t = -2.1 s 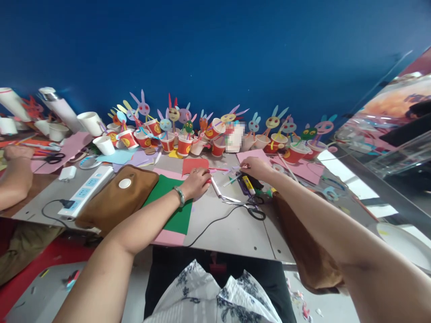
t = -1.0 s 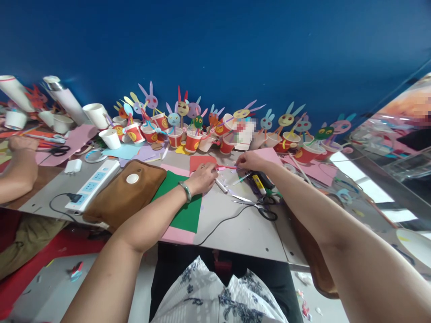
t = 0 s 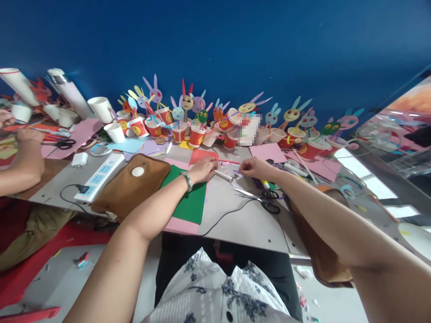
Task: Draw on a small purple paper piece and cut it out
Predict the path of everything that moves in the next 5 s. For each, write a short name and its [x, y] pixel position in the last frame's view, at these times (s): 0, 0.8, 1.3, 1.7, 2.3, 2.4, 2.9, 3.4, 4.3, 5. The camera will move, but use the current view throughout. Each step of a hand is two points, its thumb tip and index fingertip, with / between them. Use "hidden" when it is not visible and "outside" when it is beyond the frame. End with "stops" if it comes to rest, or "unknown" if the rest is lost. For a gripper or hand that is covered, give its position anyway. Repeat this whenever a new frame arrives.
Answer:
small purple paper piece: [238, 174] [210, 183] [215, 182] stops
left hand: [214, 170]/[216, 170] [211, 165]/[213, 165] [213, 167]/[212, 169] [214, 168]/[213, 168] [214, 168]/[213, 168] [214, 168]/[213, 168] [214, 168]/[212, 168] [213, 168]/[213, 170] [217, 178]/[211, 179] [214, 175]/[206, 177]
right hand: [241, 172]/[242, 174] [212, 185]/[211, 187] [242, 166]/[242, 166] [239, 165]/[239, 166] [238, 164]/[237, 164] [239, 164]/[239, 166] [239, 165]/[237, 165] [240, 183]/[239, 184] [225, 181]/[225, 182] [213, 198]/[213, 183]

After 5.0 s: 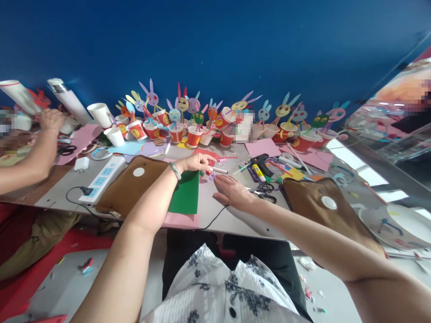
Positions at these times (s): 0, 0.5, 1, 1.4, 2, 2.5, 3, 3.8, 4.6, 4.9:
small purple paper piece: [211, 178] [202, 180] [200, 181] stops
left hand: [212, 171]/[205, 174] [210, 169]/[197, 169] [209, 168]/[198, 169] [209, 169]/[199, 170] [208, 169]/[198, 169] [208, 169]/[197, 168] [208, 169]/[197, 167] [209, 170]/[197, 167] [210, 170]/[198, 167] [212, 169]/[206, 164]
right hand: [213, 193]/[212, 179] [202, 207]/[200, 183] [202, 204]/[199, 184] [205, 197]/[205, 185] [198, 195]/[200, 175] [202, 196]/[203, 179] [196, 185]/[202, 172] [209, 195]/[211, 182] [208, 214]/[204, 193] [210, 207]/[211, 200]

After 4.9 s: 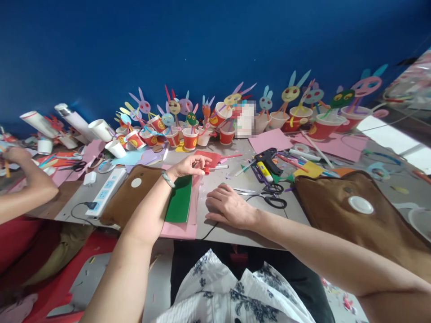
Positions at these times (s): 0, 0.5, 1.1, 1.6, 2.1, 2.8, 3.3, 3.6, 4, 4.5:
green paper sheet: [178, 198] [190, 197] [190, 197] [178, 197] stops
red paper piece: [209, 160] [209, 160] [209, 160] [209, 160] [209, 160] [211, 160] [197, 148] [189, 141] [182, 141] [184, 143]
left hand: [206, 175]/[201, 169] [200, 154]/[195, 155] [204, 172]/[208, 161] [194, 160]/[198, 153] [169, 129]/[170, 135] [212, 165]/[209, 162] unknown
right hand: [205, 216]/[209, 208] [206, 218]/[210, 213] [205, 223]/[208, 214] [205, 222]/[209, 215] [206, 220]/[206, 213] [209, 253]/[196, 226] stops

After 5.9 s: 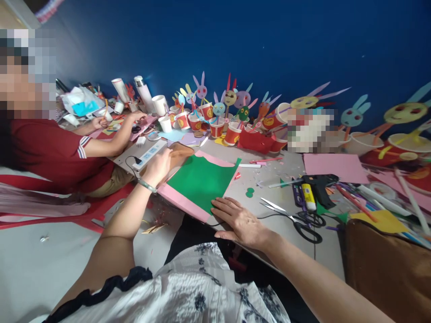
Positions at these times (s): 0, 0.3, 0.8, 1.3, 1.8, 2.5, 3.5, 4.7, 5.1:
green paper sheet: [202, 182] [202, 182] [208, 181] [203, 176] [188, 162] [201, 172] [189, 161] [209, 178] [187, 161]
pink paper sheet: [185, 201] [185, 201] [185, 201] [185, 201] [185, 201] [209, 182] [198, 166] [190, 205] [190, 205]
brown hot water bag: [174, 160] [166, 155] [179, 170] stops
left hand: [170, 157]/[171, 153] [158, 147]/[160, 144] [212, 212]/[212, 183] [200, 190]/[200, 196] [172, 171]/[173, 167] [197, 186]/[199, 189] [188, 185]/[184, 192] [197, 195]/[202, 192] [178, 175]/[174, 191]
right hand: [215, 235]/[210, 211] [215, 235]/[211, 212] [218, 215]/[221, 206] [217, 217]/[217, 199] [216, 218]/[217, 198] [213, 228]/[212, 199] [213, 229]/[213, 201] [215, 223]/[215, 204] [215, 224]/[214, 204]

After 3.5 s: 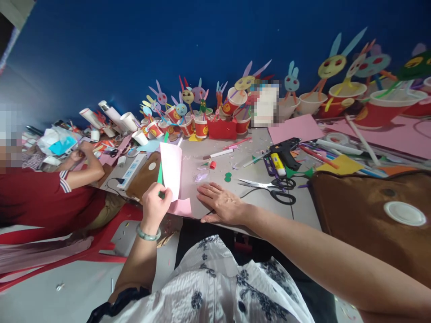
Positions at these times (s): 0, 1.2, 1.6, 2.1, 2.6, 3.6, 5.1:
green paper sheet: [162, 167] [186, 176] [158, 167] [179, 185] stops
pink paper sheet: [172, 169] [173, 207] stops
left hand: [167, 189]/[165, 197] [180, 196]/[186, 191] [157, 183]/[158, 198] [168, 185]/[164, 176] [132, 171]/[137, 173] [217, 169]/[214, 157] [218, 161]/[222, 160]
right hand: [201, 222]/[197, 197] [201, 216]/[198, 199] stops

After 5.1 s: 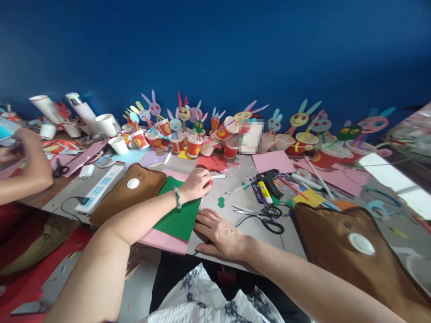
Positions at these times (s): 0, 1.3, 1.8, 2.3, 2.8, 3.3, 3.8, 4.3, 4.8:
brown hot water bag: [356, 255] [356, 255] [370, 282] outside [372, 275] [341, 269] stops
black glue gun: [269, 180] [269, 180] [269, 180] [269, 180] [269, 180] [268, 179] [287, 162] [299, 164] [326, 165]
left hand: [210, 183]/[213, 182] [216, 191]/[215, 187] stops

